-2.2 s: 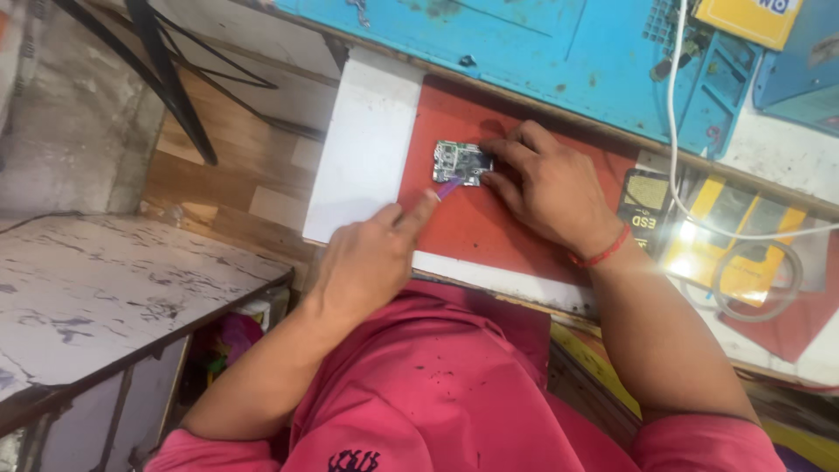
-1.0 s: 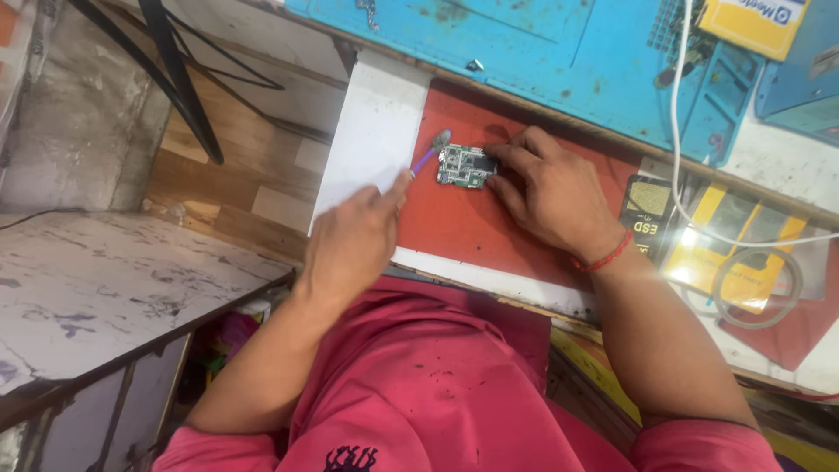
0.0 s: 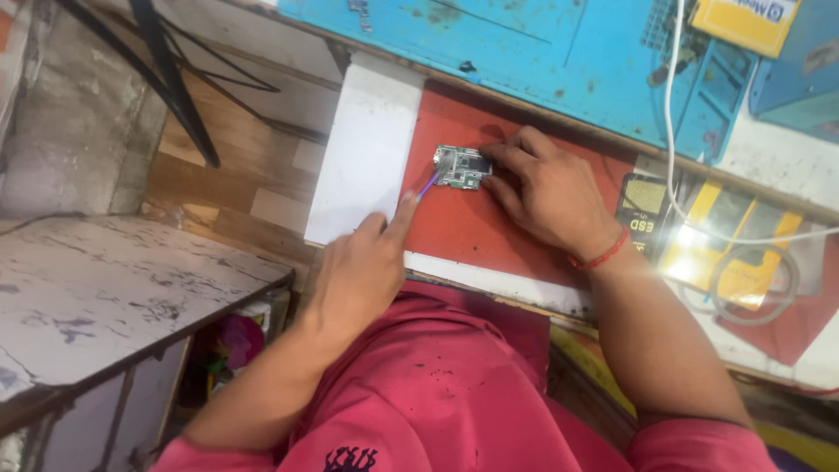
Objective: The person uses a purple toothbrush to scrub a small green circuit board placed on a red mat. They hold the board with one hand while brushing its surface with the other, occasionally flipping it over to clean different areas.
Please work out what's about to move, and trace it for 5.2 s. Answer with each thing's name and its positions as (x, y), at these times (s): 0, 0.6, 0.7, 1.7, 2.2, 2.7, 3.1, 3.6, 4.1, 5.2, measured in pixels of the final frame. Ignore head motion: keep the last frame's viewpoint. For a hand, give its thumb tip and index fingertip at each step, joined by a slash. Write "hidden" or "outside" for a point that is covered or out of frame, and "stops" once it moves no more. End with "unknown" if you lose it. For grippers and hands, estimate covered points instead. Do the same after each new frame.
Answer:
purple toothbrush: (427, 185) (420, 177) (429, 187) (437, 172) (433, 167) (443, 170) (451, 187) (454, 199) (454, 203) (420, 177)
left hand: (393, 238)/(410, 191) (389, 228)/(404, 186) (389, 230)/(406, 189) (402, 223)/(423, 183) (409, 216)/(426, 179) (413, 223)/(429, 184) (406, 227)/(428, 188) (411, 232)/(431, 193) (404, 241)/(430, 196) (389, 222)/(408, 185)

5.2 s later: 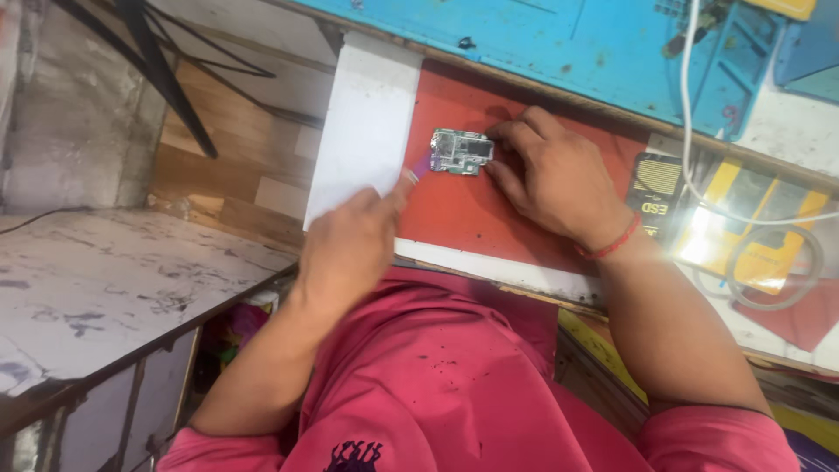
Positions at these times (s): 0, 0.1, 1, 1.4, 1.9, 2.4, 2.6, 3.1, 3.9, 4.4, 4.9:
purple toothbrush: (421, 165) (416, 155) (452, 189) (450, 157) (439, 147) (429, 168) (437, 182) (434, 185) (421, 168) (435, 184) (424, 185)
left hand: (392, 213)/(409, 174) (394, 209)/(405, 172) (402, 226)/(429, 187) (417, 215)/(437, 171) (414, 211)/(433, 169) (407, 222)/(421, 184) (402, 222)/(420, 179) (401, 226)/(418, 186) (389, 225)/(407, 185) (397, 237)/(415, 191) (394, 227)/(411, 181)

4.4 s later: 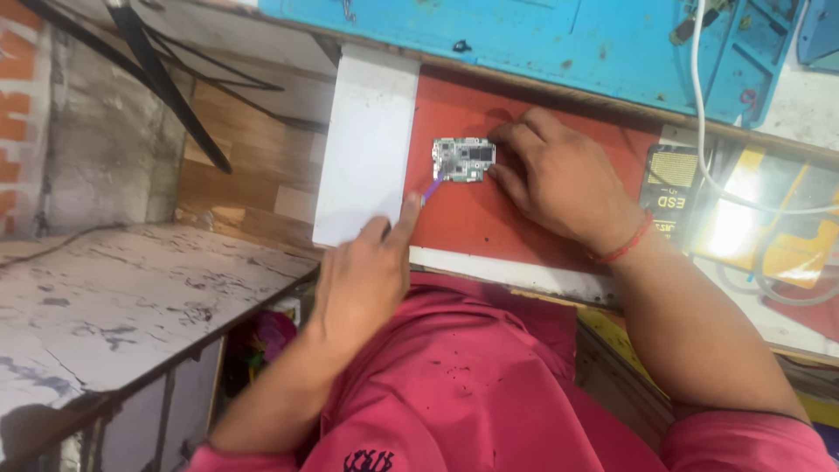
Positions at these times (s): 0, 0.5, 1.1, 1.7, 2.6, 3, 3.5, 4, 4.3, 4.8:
purple toothbrush: (431, 189) (421, 191) (459, 185) (449, 185) (420, 152) (433, 195) (424, 177) (428, 173) (433, 184) (420, 162)
left hand: (397, 244)/(412, 197) (393, 235)/(407, 188) (407, 234)/(428, 185) (407, 242)/(430, 188) (404, 215)/(420, 175) (400, 226)/(419, 188) (394, 225)/(408, 181) (403, 229)/(418, 186) (409, 228)/(423, 187) (397, 224)/(410, 178)
right hand: (496, 172)/(497, 139) (493, 174)/(494, 142) (491, 171)/(491, 140) (492, 173)/(491, 142) (496, 168)/(496, 139) (482, 191)/(485, 140) (478, 186)/(486, 143) stops

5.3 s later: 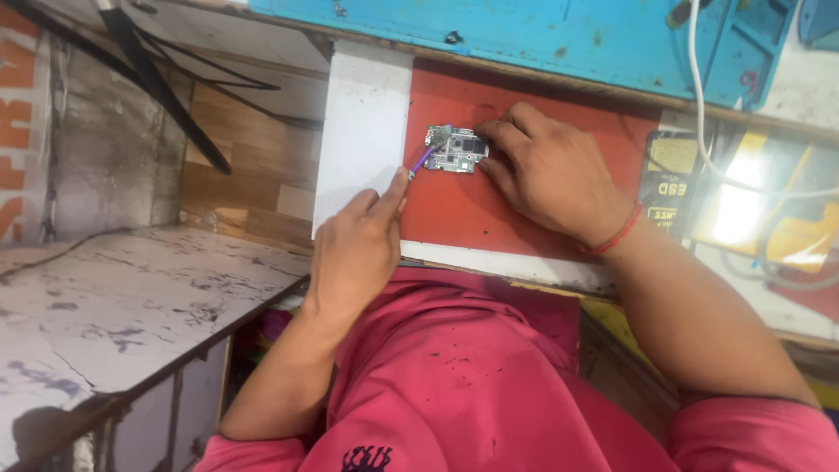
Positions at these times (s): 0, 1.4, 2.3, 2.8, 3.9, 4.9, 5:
purple toothbrush: (422, 160) (412, 183) (416, 150) (415, 148) (407, 142) stops
left hand: (394, 227)/(413, 183) (387, 236)/(396, 194) (393, 202)/(402, 163) (396, 199)/(403, 158) (391, 196)/(395, 159) (388, 188)/(393, 154) (393, 196)/(398, 159)
right hand: (483, 166)/(480, 134) (480, 169)/(476, 139) (487, 156)/(485, 120) (485, 153)/(480, 117) (486, 158)/(482, 123) (478, 157)/(475, 126) (476, 156)/(473, 126)

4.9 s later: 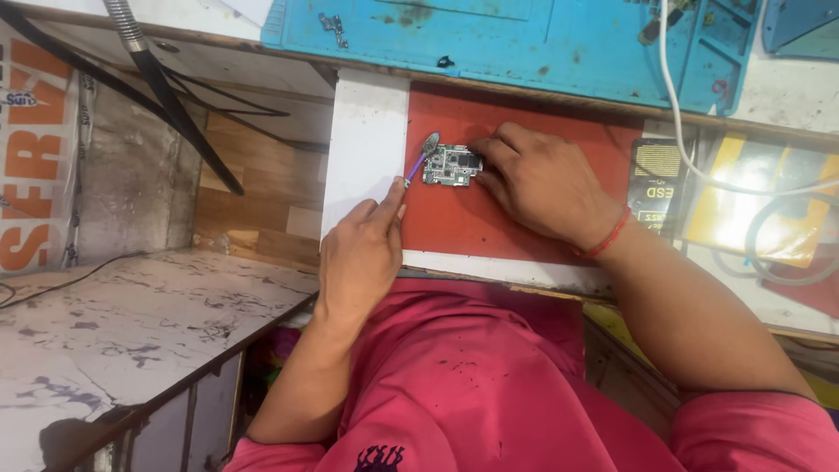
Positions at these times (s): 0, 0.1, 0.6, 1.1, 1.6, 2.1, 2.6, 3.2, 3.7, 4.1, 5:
purple toothbrush: (414, 169) (416, 167) (448, 198) (437, 199) (407, 160) (420, 189) (416, 189) (419, 160) (418, 157) (414, 158) (527, 112)
small green circuit board: (452, 165) (453, 163) (454, 163) (451, 163) (448, 159) (448, 161) (450, 159) (448, 161) (446, 160) (443, 159) (427, 164)
left hand: (397, 208)/(401, 176) (402, 215)/(407, 180) (414, 245)/(428, 205) (405, 241)/(417, 202) (387, 219)/(395, 178) (390, 241)/(406, 187) (387, 242)/(399, 192) (388, 221)/(399, 172) (386, 224)/(394, 173) (388, 222)/(393, 169) (430, 213)/(421, 189)
right hand: (482, 177)/(479, 148) (480, 176)/(477, 148) (481, 177)/(477, 147) (481, 176)/(478, 148) (479, 176)/(473, 145) (477, 174)/(471, 142) (480, 173)/(475, 144) (477, 173)/(471, 144) (475, 172)/(469, 141) (474, 171)/(468, 140) (502, 140)/(491, 130)

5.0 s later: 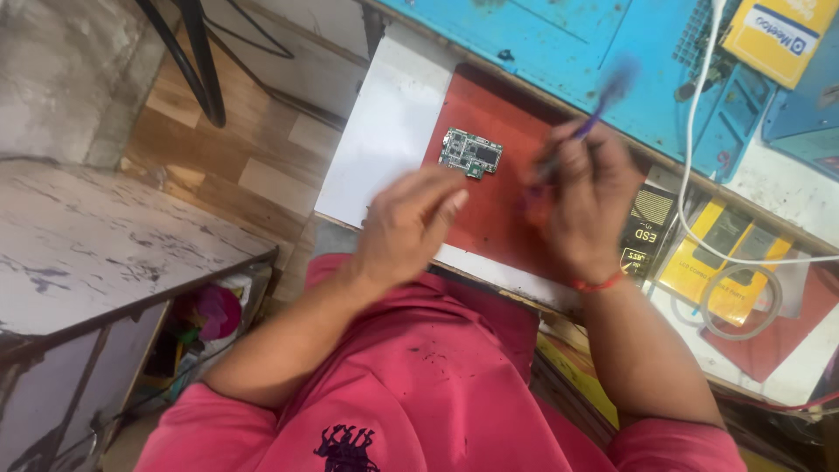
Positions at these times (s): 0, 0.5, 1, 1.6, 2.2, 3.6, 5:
purple toothbrush: (583, 128) (499, 145) (500, 148) (495, 181) (504, 158) (490, 172) (486, 183)
left hand: (460, 202)/(458, 176) (465, 180)/(445, 133) (462, 188)/(443, 149) (464, 184)/(453, 145) (467, 190)/(453, 147) (465, 188)/(453, 145) (463, 186)/(455, 138)
right hand: (552, 149)/(543, 137) (522, 202)/(498, 151) (517, 213)/(491, 156) (515, 226)/(498, 167) (516, 213)/(501, 162) (510, 216)/(494, 166) (511, 233)/(495, 178)

